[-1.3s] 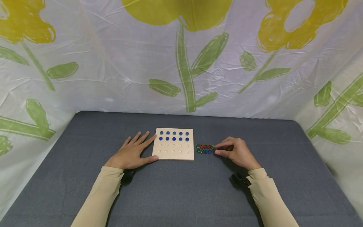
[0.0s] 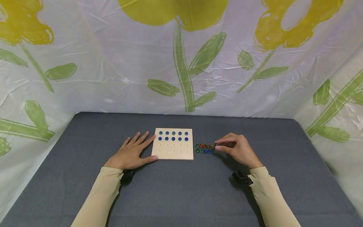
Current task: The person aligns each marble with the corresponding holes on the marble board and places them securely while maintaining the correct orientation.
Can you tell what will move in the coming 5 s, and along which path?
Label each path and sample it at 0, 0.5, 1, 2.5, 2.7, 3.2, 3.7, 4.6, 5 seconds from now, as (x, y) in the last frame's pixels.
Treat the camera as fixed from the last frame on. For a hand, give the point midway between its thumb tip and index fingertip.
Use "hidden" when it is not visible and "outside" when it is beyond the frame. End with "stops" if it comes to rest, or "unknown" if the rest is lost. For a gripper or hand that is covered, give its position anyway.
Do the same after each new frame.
amber glass marble: (216, 144) (216, 145) (216, 144) (192, 141) (187, 141) (173, 142) (165, 142) (160, 144) (160, 144)
right hand: (212, 146) (211, 146) (212, 145) (188, 142) (183, 142) (169, 143) (161, 142) (156, 144) (156, 144)

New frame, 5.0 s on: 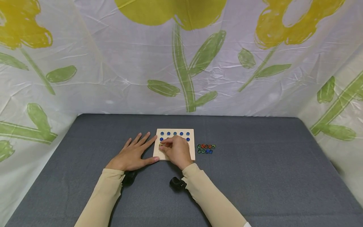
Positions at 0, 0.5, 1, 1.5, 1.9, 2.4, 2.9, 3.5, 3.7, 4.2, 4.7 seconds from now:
right hand: (157, 144) (157, 144) (160, 145) (180, 145) (198, 143) (209, 141) (211, 143) (210, 145) stops

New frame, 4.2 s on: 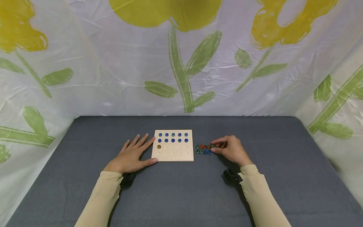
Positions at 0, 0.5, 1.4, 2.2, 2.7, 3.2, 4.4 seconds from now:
green glass marble: (213, 146) (213, 146) (212, 146) (212, 143) (203, 143) (193, 144) (170, 144)
right hand: (208, 147) (208, 147) (208, 147) (208, 144) (199, 143) (189, 145) (166, 145)

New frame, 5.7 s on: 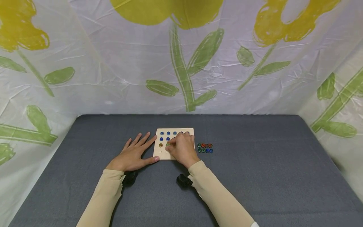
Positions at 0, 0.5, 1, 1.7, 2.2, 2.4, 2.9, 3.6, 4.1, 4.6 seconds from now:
right hand: (164, 144) (168, 143) (187, 144) (207, 140) (209, 141) (208, 142) (208, 143) (207, 144) (208, 143) (208, 141)

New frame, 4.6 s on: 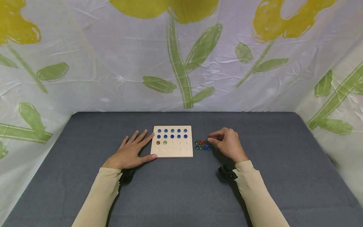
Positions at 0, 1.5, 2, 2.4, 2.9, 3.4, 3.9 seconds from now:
red glass marble: (209, 137) (189, 143) (176, 141) (172, 142) stops
right hand: (205, 139) (184, 144) (172, 143) (168, 143) (168, 143) (168, 143) (174, 142)

